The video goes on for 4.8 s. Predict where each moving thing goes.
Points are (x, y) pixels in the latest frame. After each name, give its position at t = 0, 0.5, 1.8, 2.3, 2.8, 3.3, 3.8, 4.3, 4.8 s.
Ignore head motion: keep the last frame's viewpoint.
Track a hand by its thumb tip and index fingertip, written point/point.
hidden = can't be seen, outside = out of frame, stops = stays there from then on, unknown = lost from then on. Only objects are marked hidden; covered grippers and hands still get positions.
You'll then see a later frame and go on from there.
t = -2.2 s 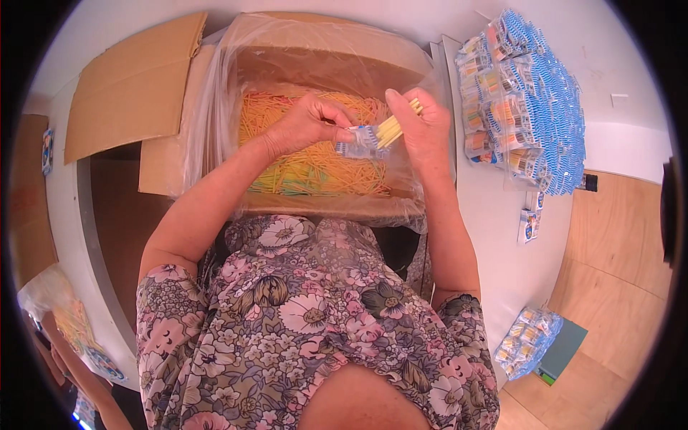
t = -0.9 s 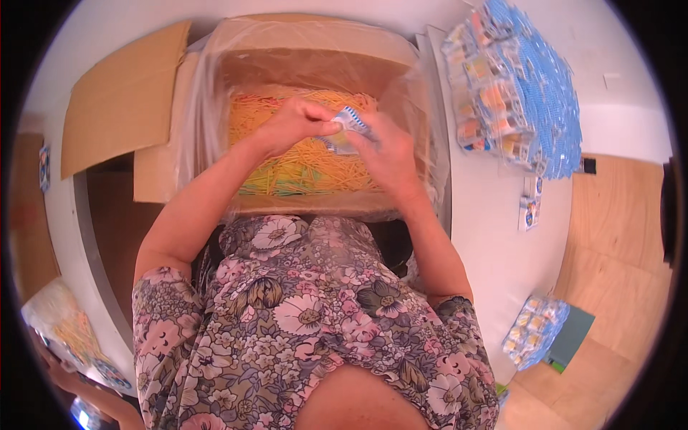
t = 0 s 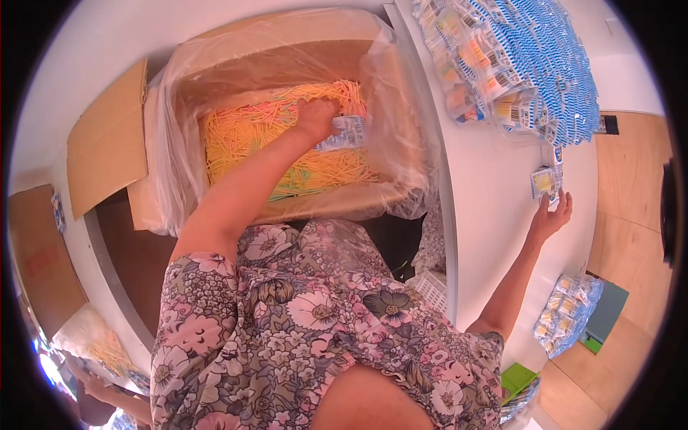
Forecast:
blue-striped clear packet: (344, 131) (339, 114) (206, 66) (178, 57) (250, 102) (286, 138) (279, 108) (275, 115) (284, 120)
bunch of orange sticks: hidden hidden hidden (285, 95) (292, 93) (302, 90) (348, 175) (323, 140) (311, 101)
left hand: (336, 128)/(332, 115) (331, 119)/(334, 112) (241, 66)/(247, 61) (216, 59)/(225, 56) (270, 110)/(281, 104) (298, 131)/(306, 121) (285, 111)/(290, 106) (290, 118)/(297, 114) (291, 130)/(296, 119)
right hand: (548, 193)/(561, 189) (504, 185)/(512, 174) (298, 143)/(299, 138) (274, 84)/(269, 93) (283, 62)/(271, 63) (280, 93)/(293, 90) (339, 166)/(342, 163) (305, 128)/(308, 123) (293, 74)/(309, 86)

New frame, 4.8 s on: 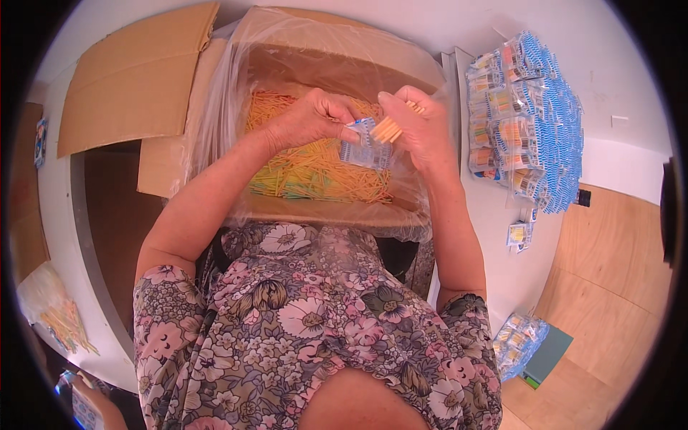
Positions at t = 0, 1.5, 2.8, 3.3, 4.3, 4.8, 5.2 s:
blue-striped clear packet: (363, 134) (507, 238) (516, 236) stops
bunch of orange sticks: (391, 127) (501, 241) hidden hidden hidden hidden hidden
blue-striped clear packet: (363, 156) (363, 156) (335, 74) (340, 55) (332, 54) (326, 50) (328, 49)
bunch of orange sticks: hidden hidden hidden hidden (332, 130) (326, 101) (324, 118)
left hand: (354, 142)/(359, 133) (352, 145)/(351, 139) (328, 84)/(330, 80) (329, 58)/(334, 57) (323, 57)/(326, 57) (319, 53)/(320, 54) (319, 53)/(322, 55)
right hand: (385, 96)/(393, 113) (516, 237)/(523, 228) (339, 142)/(342, 140) (324, 154)/(330, 154) (320, 124)/(319, 132) (312, 95)/(311, 104) (310, 126)/(318, 131)

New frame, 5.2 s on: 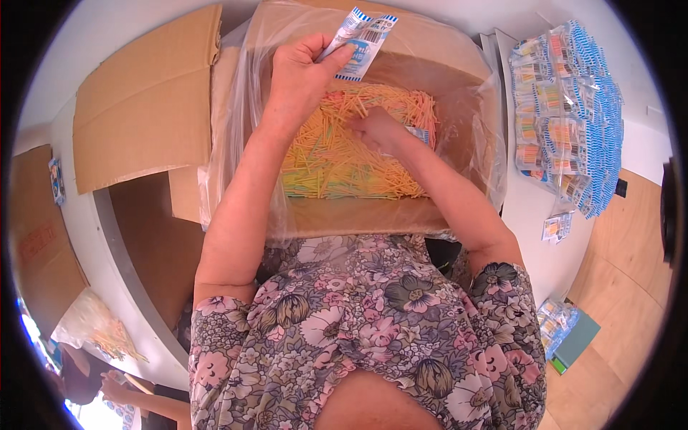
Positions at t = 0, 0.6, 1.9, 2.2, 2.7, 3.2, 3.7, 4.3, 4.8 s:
blue-striped clear packet: (360, 44) (357, 39) (352, 39) (350, 38) (333, 44) (439, 175) (433, 175) (427, 136) (427, 147)
bunch of orange sticks: (360, 111) (366, 92) (382, 94) (384, 100) (382, 111) (464, 121) (449, 142) (425, 197) (449, 184)
left hand: (352, 51)/(354, 52) (347, 46)/(351, 45) (343, 45)/(346, 44) (342, 42)/(348, 39) (331, 49)/(339, 47) (424, 169)/(439, 160) (421, 176)/(427, 169) (418, 143)/(427, 135) (419, 151)/(426, 146)
right hand: (346, 121)/(355, 126) (350, 86)/(352, 92) (365, 76)/(368, 87) (373, 73)/(374, 89) (395, 75)/(368, 102) (421, 116)/(420, 91) (429, 135)/(434, 140) (424, 188)/(426, 182) (443, 166)/(435, 157)

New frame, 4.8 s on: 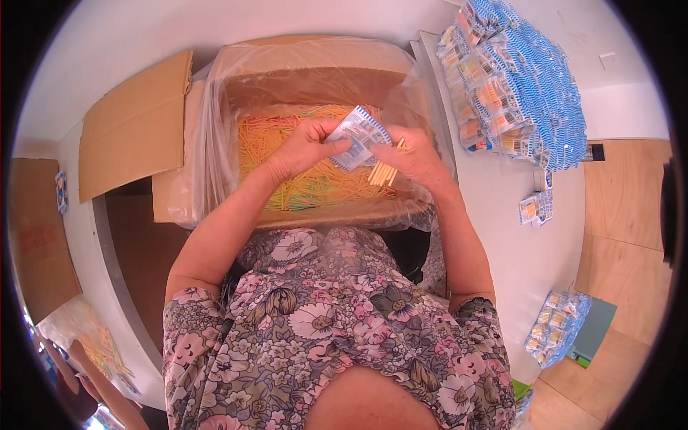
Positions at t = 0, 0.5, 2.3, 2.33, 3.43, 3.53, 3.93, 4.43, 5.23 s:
blue-striped clear packet: (358, 138) (355, 151) (361, 152) (361, 152) (353, 143) (367, 158) (534, 210) stops
bunch of orange sticks: (386, 167) (383, 177) (383, 146) (383, 146) (369, 163) (367, 164) (530, 215) hidden hidden
left hand: (350, 142)/(360, 138) (353, 151)/(362, 150) (350, 162)/(350, 155) (349, 163)/(350, 156) (347, 144)/(349, 145) (340, 142)/(344, 142) (344, 146)/(345, 143) stops
right hand: (373, 150)/(370, 147) (374, 165)/(374, 157) (372, 126)/(383, 134) (371, 126)/(383, 134) (363, 158)/(365, 137) (393, 166)/(397, 149) (540, 210)/(547, 202) (525, 219)/(538, 211) (455, 196)/(454, 186)

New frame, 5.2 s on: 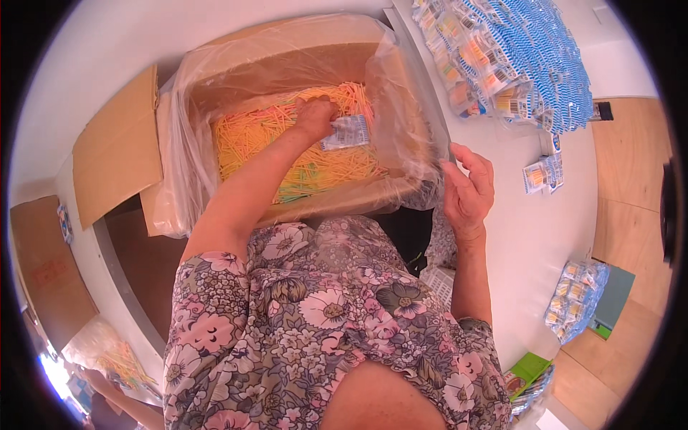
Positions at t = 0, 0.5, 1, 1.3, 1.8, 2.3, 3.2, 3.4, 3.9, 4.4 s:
blue-striped clear packet: (346, 131) (312, 113) (257, 72) (251, 63) (207, 59) (193, 67) (196, 60) (210, 66) (294, 148) (338, 155)
bunch of orange sticks: hidden hidden hidden hidden (295, 97) (287, 110) (297, 92) (295, 93) (308, 100) (334, 102)
left hand: (333, 133)/(331, 120) (308, 110)/(312, 107) (258, 74)/(262, 74) (255, 70)/(260, 68) (217, 65)/(226, 56) (205, 66)/(214, 58) (208, 63)/(219, 55) (223, 68)/(234, 63) (295, 146)/(304, 137) (329, 149)/(337, 142)
right hand: (449, 170)/(445, 160) (326, 110)/(331, 106) (314, 153)/(318, 153) (307, 146)/(313, 145) (286, 87)/(284, 89) (279, 96)/(282, 97) (282, 88)/(279, 94) (279, 81)/(281, 90) (306, 74)/(277, 95) (309, 102)/(311, 96)

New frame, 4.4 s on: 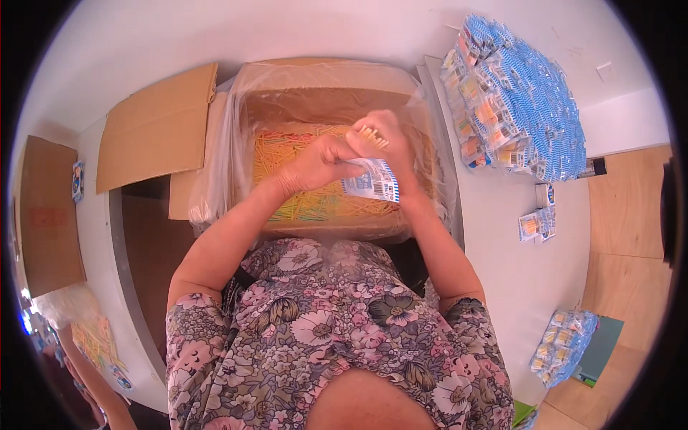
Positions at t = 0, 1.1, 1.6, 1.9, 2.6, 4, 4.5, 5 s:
blue-striped clear packet: (371, 180) (366, 154) (364, 153) (369, 151) (370, 151) (528, 225) stops
bunch of orange sticks: (373, 137) (395, 176) (405, 186) (408, 188) (372, 152) hidden hidden hidden
blue-striped clear packet: (363, 172) (363, 172) (363, 172) (363, 172) (363, 172) (363, 172) (375, 158) (382, 143)
left hand: (360, 175)/(367, 172) (361, 154)/(370, 152) (356, 156)/(360, 149) (357, 157)/(360, 152) (361, 156)/(369, 153) (354, 164)/(355, 150) (372, 164)/(372, 160) (373, 157)/(373, 152)
right hand: (354, 131)/(354, 128) (385, 159)/(396, 167) (389, 171)/(395, 178) (392, 168)/(400, 175) (378, 136)/(386, 133) (524, 232)/(533, 226) (410, 168)/(416, 155) (396, 151)/(403, 135)

